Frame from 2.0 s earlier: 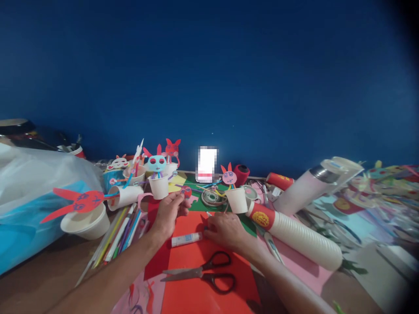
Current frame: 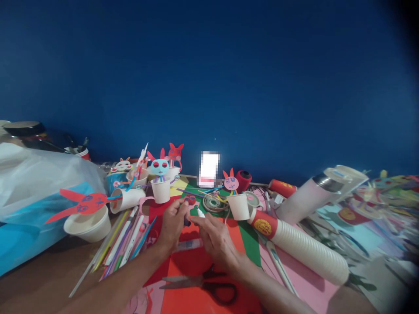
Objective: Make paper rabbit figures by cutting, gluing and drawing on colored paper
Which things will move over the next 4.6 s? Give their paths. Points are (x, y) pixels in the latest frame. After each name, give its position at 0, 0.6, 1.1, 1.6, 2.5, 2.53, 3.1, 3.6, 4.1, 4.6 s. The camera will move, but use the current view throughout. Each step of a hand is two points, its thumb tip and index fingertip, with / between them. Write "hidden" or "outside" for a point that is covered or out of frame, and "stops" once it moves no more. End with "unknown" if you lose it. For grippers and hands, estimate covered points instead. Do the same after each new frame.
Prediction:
small pink paper rabbit cutout: (191, 201) (184, 192) (188, 196) (191, 201) (195, 209) (195, 209) (191, 201) (200, 209) (206, 206) (189, 202)
white marker pen: (204, 220) (203, 220) (201, 223) (199, 225) (198, 232) (198, 232) (201, 222) (204, 223) (204, 223) hidden
dark blue marker cap: (187, 220) (180, 211) (184, 217) (186, 220) (189, 229) (189, 228) (190, 219) (191, 220) (192, 221) hidden
left hand: (189, 203)/(189, 210) (183, 195)/(183, 202) (187, 198)/(186, 205) (189, 202)/(188, 210) (197, 210)/(196, 215) (197, 210)/(196, 215) (189, 200)/(190, 206) (199, 210)/(199, 219) (188, 197)/(189, 202) (141, 164)/(148, 180)
right hand: (202, 227)/(191, 220) (206, 226)/(202, 226) (205, 226)/(202, 222) (202, 228)/(201, 225) (198, 234)/(199, 236) (198, 234)/(198, 236) (204, 219)/(204, 216) (206, 212)/(206, 217) (210, 209)/(211, 216) (191, 207)/(193, 213)

